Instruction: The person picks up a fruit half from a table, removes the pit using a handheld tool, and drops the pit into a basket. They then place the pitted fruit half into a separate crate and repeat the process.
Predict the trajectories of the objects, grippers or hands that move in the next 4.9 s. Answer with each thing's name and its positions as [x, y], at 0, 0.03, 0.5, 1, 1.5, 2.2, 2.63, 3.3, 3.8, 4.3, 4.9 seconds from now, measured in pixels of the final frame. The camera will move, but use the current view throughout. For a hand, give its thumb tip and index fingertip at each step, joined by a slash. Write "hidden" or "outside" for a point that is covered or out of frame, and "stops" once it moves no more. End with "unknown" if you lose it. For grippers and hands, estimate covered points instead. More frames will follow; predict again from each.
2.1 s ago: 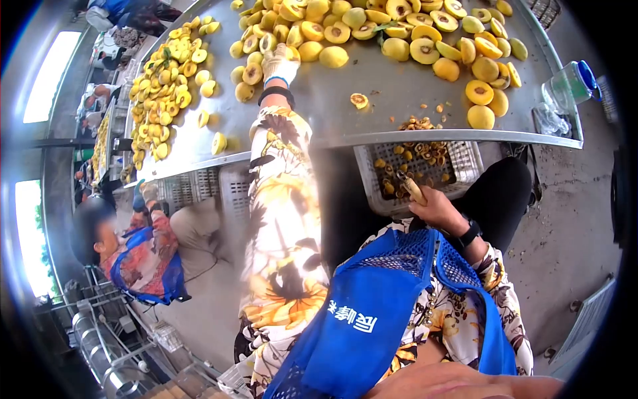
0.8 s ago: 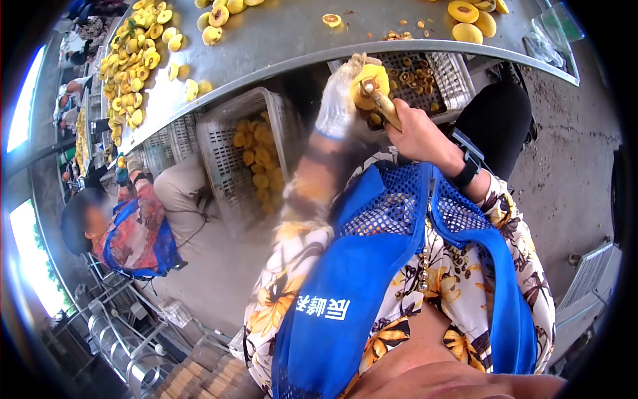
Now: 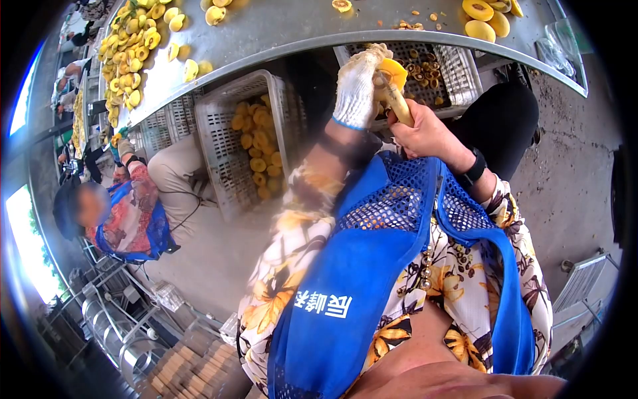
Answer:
wooden-handled pitting tool: [397, 102] [397, 102] [399, 108] [404, 109] [489, 91] [448, 51] [421, 79] [410, 93] [407, 91] [424, 104] [420, 100]
yellow peach half: [391, 76] [391, 76] [400, 82] [273, 121] hidden hidden hidden hidden hidden hidden hidden
yellow peach half: [477, 9] [477, 9] [477, 9] [477, 9] [483, 14] [420, 56] [406, 59] [405, 66] [406, 65] hidden hidden
left hand: [385, 64]/[386, 62] [388, 67]/[388, 65] [387, 53]/[398, 63] [269, 93]/[270, 97] [496, 24]/[484, 6] [407, 33]/[413, 25] [393, 27]/[405, 37] [396, 38]/[407, 51] [393, 29]/[412, 48] [275, 81]/[264, 84] [549, 35]/[541, 16]
right hand: [389, 125]/[388, 119] [390, 126]/[388, 120] [395, 137]/[392, 130] [403, 133]/[403, 130] [472, 102]/[472, 100] [431, 58]/[429, 56] [418, 99]/[430, 97] [403, 114]/[404, 112] [403, 121]/[395, 114] [426, 125]/[428, 118] [421, 108]/[415, 103]

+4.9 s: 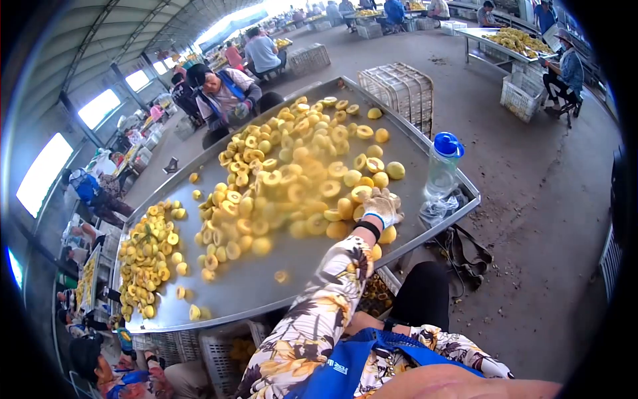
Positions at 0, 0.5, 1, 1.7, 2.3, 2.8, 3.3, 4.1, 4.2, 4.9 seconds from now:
wooden-handled pitting tool: [337, 320] [338, 318] hidden hidden [328, 319] [333, 312] [341, 311] [352, 305] stops
yellow peach half: hidden [322, 222] [322, 222] [322, 222] [287, 293] [319, 323] [327, 305] [344, 297] [345, 293] [348, 287]
orange-yellow peach half: hidden [357, 199] [357, 199] [333, 253] stops
left hand: [402, 216]/[395, 204] [329, 263]/[325, 260] [410, 177]/[402, 165] [314, 231]/[310, 222] [263, 278]/[284, 274] [297, 318]/[312, 312] [313, 299]/[320, 297] [332, 286]/[339, 284] [333, 284]/[338, 281] [339, 281]/[341, 280]
right hand: [343, 324]/[341, 322] [343, 328]/[344, 324] [347, 317]/[352, 315] [339, 329]/[340, 324] [332, 328]/[334, 323] [326, 323]/[326, 313] [340, 319]/[347, 313] [356, 313]/[359, 307] stops

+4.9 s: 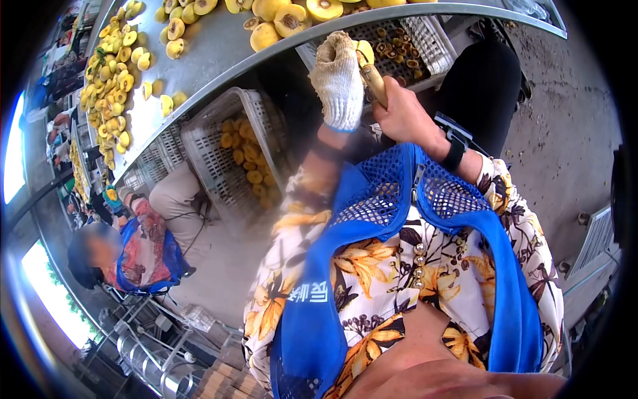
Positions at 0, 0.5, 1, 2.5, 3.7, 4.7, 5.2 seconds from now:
wooden-handled pitting tool: [374, 83] [382, 75] [377, 89] [368, 91] [349, 97] [350, 94] [349, 50]
yellow peach half: [362, 56] [371, 44] [367, 72] [363, 71] [352, 69] hidden hidden
yellow peach half: [264, 37] [264, 37] [264, 37] [264, 37] [264, 37] [256, 14] [291, 41]
left hand: [344, 42]/[348, 41] [367, 51]/[358, 42] [358, 42]/[362, 52] [346, 41]/[362, 54] [323, 49]/[344, 59] [258, 25]/[251, 21] [224, 40]/[266, 26]
right hand: [375, 104]/[381, 93] [382, 100]/[387, 90] [380, 110]/[378, 103] [369, 113]/[369, 110] [348, 123]/[345, 116] [347, 113]/[351, 112] [336, 79]/[341, 54]

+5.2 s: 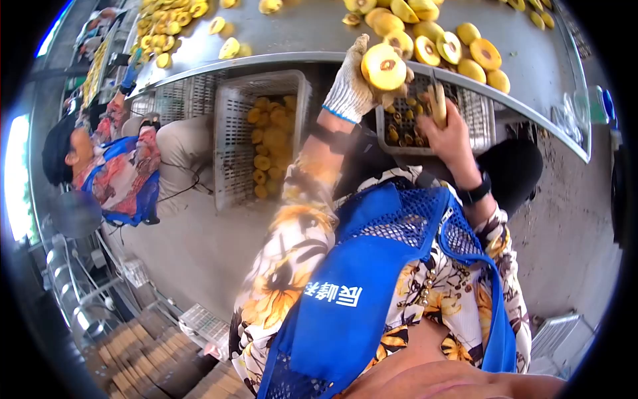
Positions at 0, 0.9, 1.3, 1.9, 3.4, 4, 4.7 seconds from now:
wooden-handled pitting tool: [438, 103] [434, 119] [423, 131] [424, 135] [421, 139] [421, 141] [426, 123]
yellow peach half: [384, 67] [414, 100] [411, 112] [419, 111] [424, 116] [421, 120] [357, 101]
left hand: [363, 37]/[397, 50] [409, 80]/[420, 75] [412, 81]/[426, 91] [425, 102]/[420, 89] [430, 95]/[428, 103] [421, 94]/[428, 110] [342, 81]/[363, 94]
right hand: [420, 117]/[429, 101] [427, 133]/[439, 133] [422, 149]/[430, 144] [415, 148]/[418, 148] [418, 152]/[420, 151] [413, 156]/[412, 161] [413, 145]/[412, 141]

